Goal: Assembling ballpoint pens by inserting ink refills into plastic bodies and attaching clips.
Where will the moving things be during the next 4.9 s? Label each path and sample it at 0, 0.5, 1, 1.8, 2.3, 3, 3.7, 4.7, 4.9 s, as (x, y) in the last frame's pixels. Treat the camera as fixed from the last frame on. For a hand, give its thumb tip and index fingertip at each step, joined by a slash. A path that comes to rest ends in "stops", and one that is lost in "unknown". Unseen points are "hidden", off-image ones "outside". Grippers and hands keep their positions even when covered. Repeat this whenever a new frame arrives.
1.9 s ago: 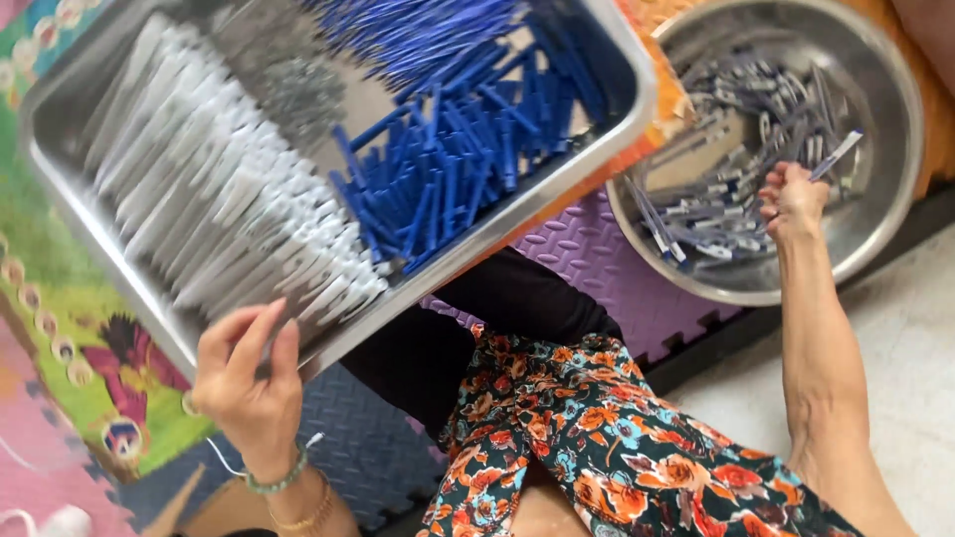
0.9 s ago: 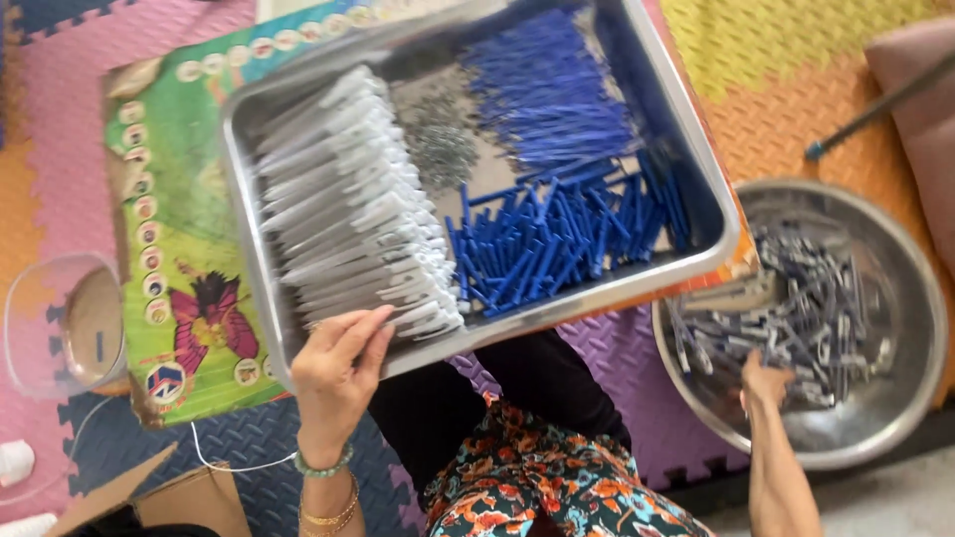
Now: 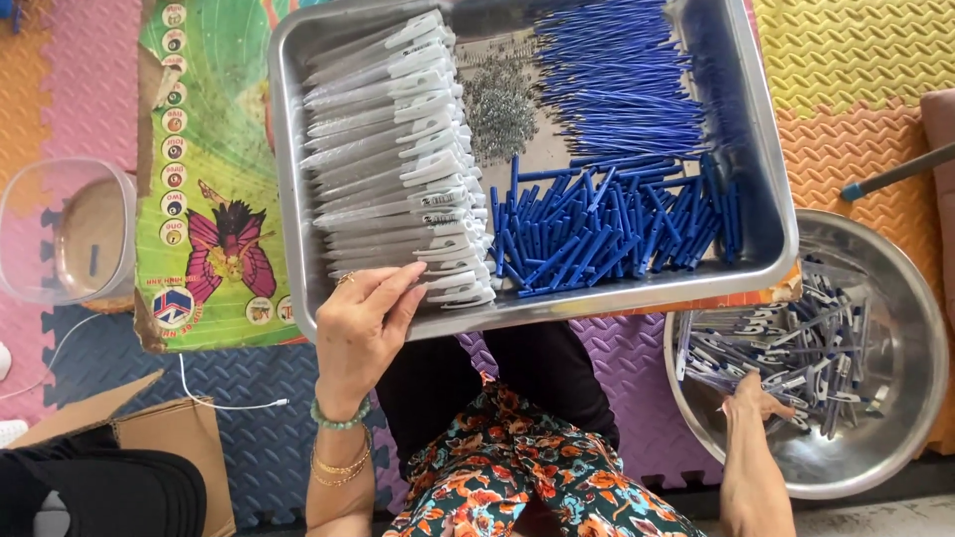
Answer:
bunch of blue and white pens: hidden (744, 392) (805, 380) (787, 252) (160, 235) (260, 181) (259, 173) (242, 163) (242, 163)
blue and white ballpoint pen: hidden hidden hidden hidden hidden hidden (227, 104) (643, 264) (743, 302)
blue and white ballpoint pen: hidden hidden hidden hidden hidden hidden (229, 145) (48, 171) (159, 191)
left hand: (421, 288)/(419, 264) (425, 285)/(428, 267) (426, 282)/(421, 259) (420, 289)/(398, 232) (150, 253)/(149, 186) (180, 159)/(187, 144) (237, 173)/(225, 143) (37, 156)/outside (177, 197)/(50, 188)
right hand: (756, 375)/(794, 411) (747, 384)/(797, 407) (779, 369)/(862, 383) (770, 239)/(821, 177) (182, 217)/(153, 108) (259, 149)/(226, 74) (236, 140)/(200, 94) unknown

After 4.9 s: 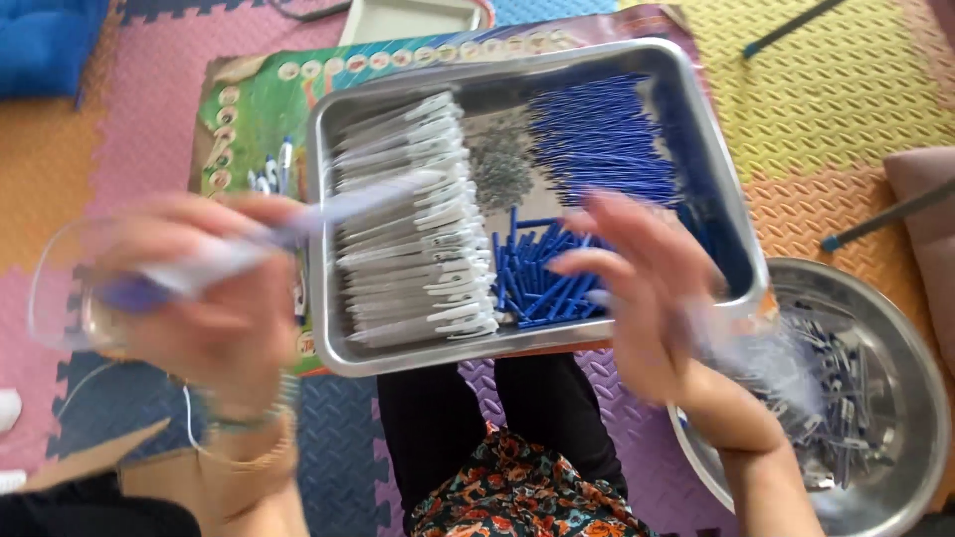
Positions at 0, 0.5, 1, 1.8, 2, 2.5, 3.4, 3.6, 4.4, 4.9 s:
blue and white ballpoint pen: (731, 343) (543, 334) (679, 253) (665, 255) (660, 261) (646, 336) (618, 213) (606, 207) (595, 206) (641, 175)
blue and white ballpoint pen: (269, 242) (477, 228) (509, 257) (514, 276) (514, 279) (519, 300) (528, 334) (526, 335) (520, 337) (513, 335)
blue plastic pen plunger: (131, 291) (422, 173) (503, 176) (519, 202) (520, 205) (540, 218) (571, 264) (572, 262) (569, 269) (597, 240)
left hand: (276, 247)/(201, 238) (506, 262)/(495, 191) (512, 269)/(526, 218) (522, 297)/(529, 249) (524, 298)/(528, 253) (529, 304)/(540, 265) (534, 340)/(563, 267) (532, 338)/(560, 266) (527, 340)/(559, 273) (517, 343)/(549, 268)
right hand: (628, 296)/(614, 244) (527, 317)/(523, 263) (588, 260)/(599, 243) (556, 262)/(578, 254) (551, 269)/(574, 259) (554, 297)/(561, 297) (570, 251)/(581, 265) (574, 246)/(570, 247) (575, 254)/(584, 260) (615, 203)/(614, 220)

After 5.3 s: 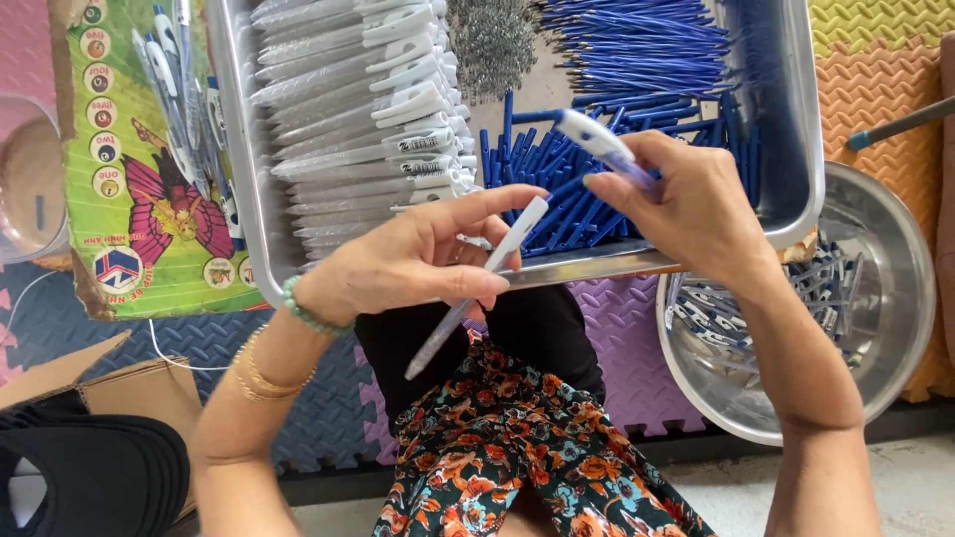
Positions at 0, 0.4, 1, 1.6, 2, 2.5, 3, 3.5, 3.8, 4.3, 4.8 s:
blue and white ballpoint pen: (627, 164) (639, 95) (725, 59) (858, 18) outside outside outside (843, 58) (841, 66) (873, 78) (848, 97)
blue and white ballpoint pen: (477, 286) (485, 228) (504, 167) (465, 121) (550, 76) (483, 36) (391, 43) (359, 87) (363, 90) hidden hidden
thin blue ink refill: hidden hidden (619, 131) (698, 59) (673, 68) (676, 52) hidden hidden hidden hidden hidden
left hand: (493, 287)/(538, 190) (507, 247)/(558, 157) (524, 183)/(567, 131) (496, 146)/(529, 89) (584, 94)/(600, 70) (506, 25)/(499, 22) (427, 51)/outside (423, 116)/(428, 43) (426, 142)/(429, 58) (184, 82)/(158, 29) (197, 114)/(182, 95)
right hand: (592, 186)/(603, 161) (589, 161)/(570, 161) (662, 119)/(652, 125) (798, 46)/(784, 53) (767, 49)/(757, 60) (768, 11)/(757, 22) (789, 61)/(786, 38) (782, 116)/(781, 101) (778, 124)/(777, 111) (801, 131)/(798, 118) (779, 150)/(775, 135)

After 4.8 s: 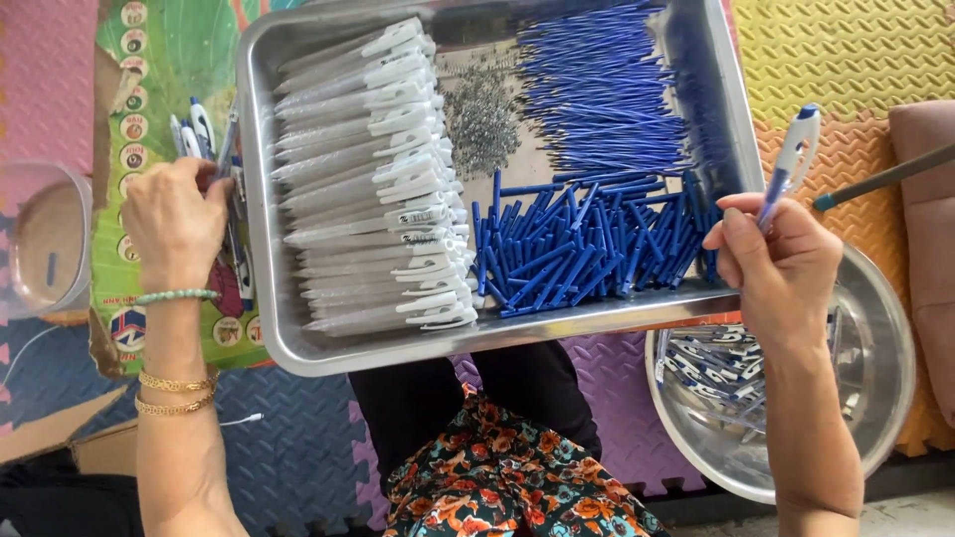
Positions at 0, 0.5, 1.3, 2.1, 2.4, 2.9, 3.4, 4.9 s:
blue and white ballpoint pen: (782, 176) (776, 187) (593, 213) (743, 222) (713, 235) (705, 231) (672, 250) (674, 291)
blue and white ballpoint pen: (227, 149) (301, 112) (537, 304) (509, 295) (506, 297) (502, 276) (506, 282) (518, 348)
blue plastic pen plunger: hidden hidden (581, 235) (524, 200) (514, 201) (508, 192) (517, 198) (550, 276)
left hand: (220, 183)/(209, 167) (346, 243)/(315, 134) (539, 333)/(561, 292) (512, 309)/(531, 250) (507, 312)/(527, 244) (505, 299)/(525, 238) (509, 306)/(524, 241) (525, 378)/(543, 306)
right hand: (731, 218)/(726, 206) (675, 225)/(654, 204) (553, 285)/(566, 240) (713, 228)/(626, 241) (580, 284)/(599, 252) (570, 264)/(591, 237) (539, 272)/(563, 255) (568, 278)/(545, 261)

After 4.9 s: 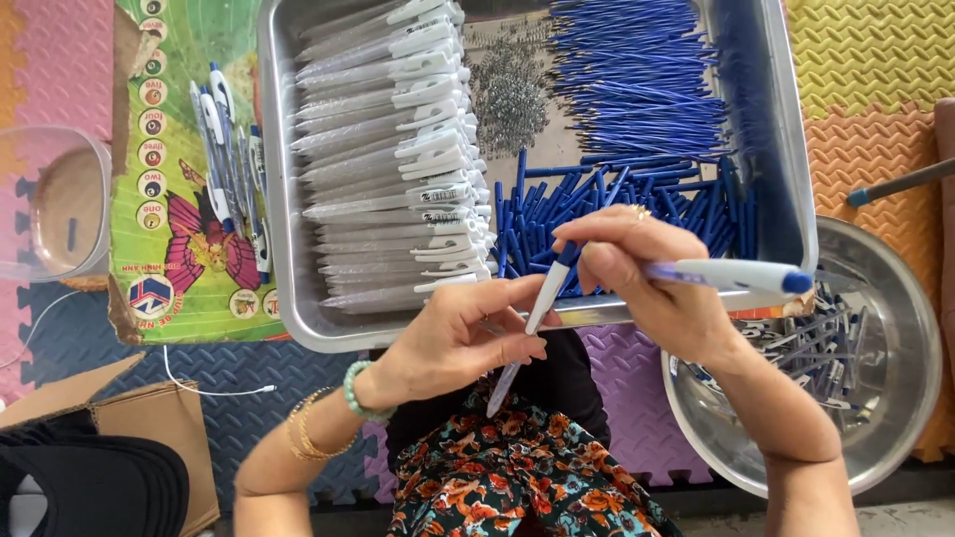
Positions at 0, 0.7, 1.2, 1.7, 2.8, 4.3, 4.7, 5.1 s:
blue and white ballpoint pen: (701, 273) (657, 234) (618, 233) (672, 225) (600, 211) (774, 170) (638, 183) (666, 172)
blue and white ballpoint pen: (533, 325) (547, 350) (542, 361) (528, 366) (524, 356) (468, 276) (485, 173) (455, 149)
blue plastic pen plunger: (570, 252) (584, 264) (594, 272) (587, 273) (577, 285) hidden hidden hidden
left hand: (538, 356)/(561, 283) (556, 361)/(578, 273) (547, 374)/(578, 278) (537, 375)/(570, 275) (532, 366)/(561, 276) (479, 290)/(514, 244) (556, 187)/(558, 180) (545, 175)/(556, 159)
right hand: (589, 255)/(565, 237) (596, 262)/(582, 260) (589, 287)/(579, 279) (586, 290)/(571, 279) (578, 270)/(576, 267) (694, 198)/(690, 252) (615, 187)/(563, 202) (622, 204)/(594, 189)

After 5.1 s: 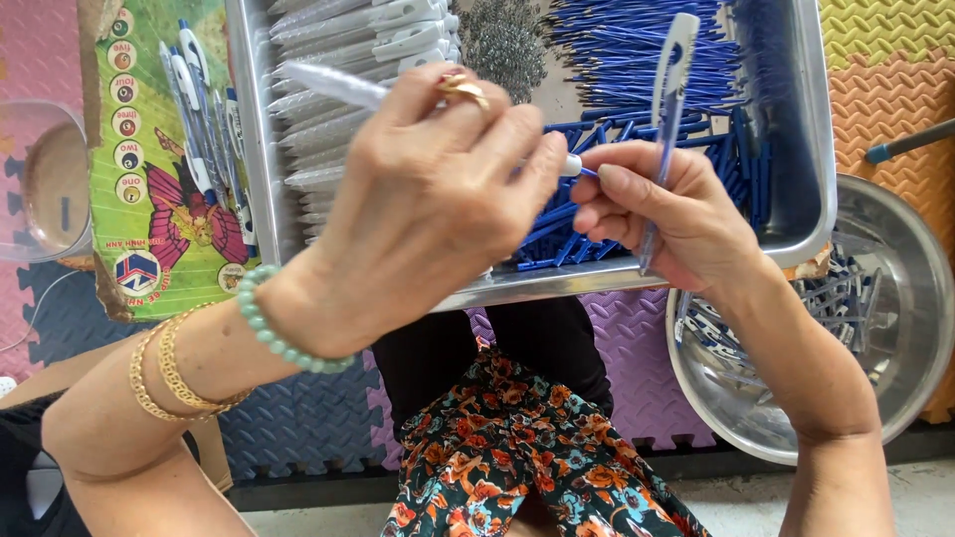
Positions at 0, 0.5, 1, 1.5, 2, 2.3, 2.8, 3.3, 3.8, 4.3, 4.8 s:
bunch of blue and white pens: (207, 131) (207, 131) (207, 131) (207, 131) (207, 131) (207, 131) (207, 131) (207, 131) (165, 95) (203, 99) (201, 89)
blue and white ballpoint pen: (667, 137) (757, 113) (778, 95) (761, 29) (752, 22) (794, 49) (786, 103) (774, 112) (802, 147) (831, 161) (869, 193)
blue and white ballpoint pen: (433, 118) (348, 105) (482, 127) (484, 34) (488, 28) (413, 80) (370, 92) (360, 97) stops
thin blue ink refill: (588, 173) (597, 148) (637, 135) (654, 62) hidden hidden hidden hidden hidden hidden hidden
left hand: (532, 144)/(544, 126) (407, 92)/(450, 86) (531, 122)/(533, 127) (524, 22)/(513, 24) (525, 25)/(527, 18) (437, 92)/(455, 31) (395, 97)/(398, 58) (407, 134)/(412, 66) (243, 143)/(217, 94) (216, 159)/(224, 82) (235, 150)/(232, 88)
right hand: (620, 174)/(590, 158) (680, 169)/(661, 148) (684, 147)/(678, 128) (716, 51)/(708, 46) (728, 48)/(726, 34) (736, 80)/(735, 74) (720, 128)/(712, 119) (708, 140)/(697, 133) (729, 162)/(715, 149) (748, 170)/(732, 159) (789, 190)/(775, 177)

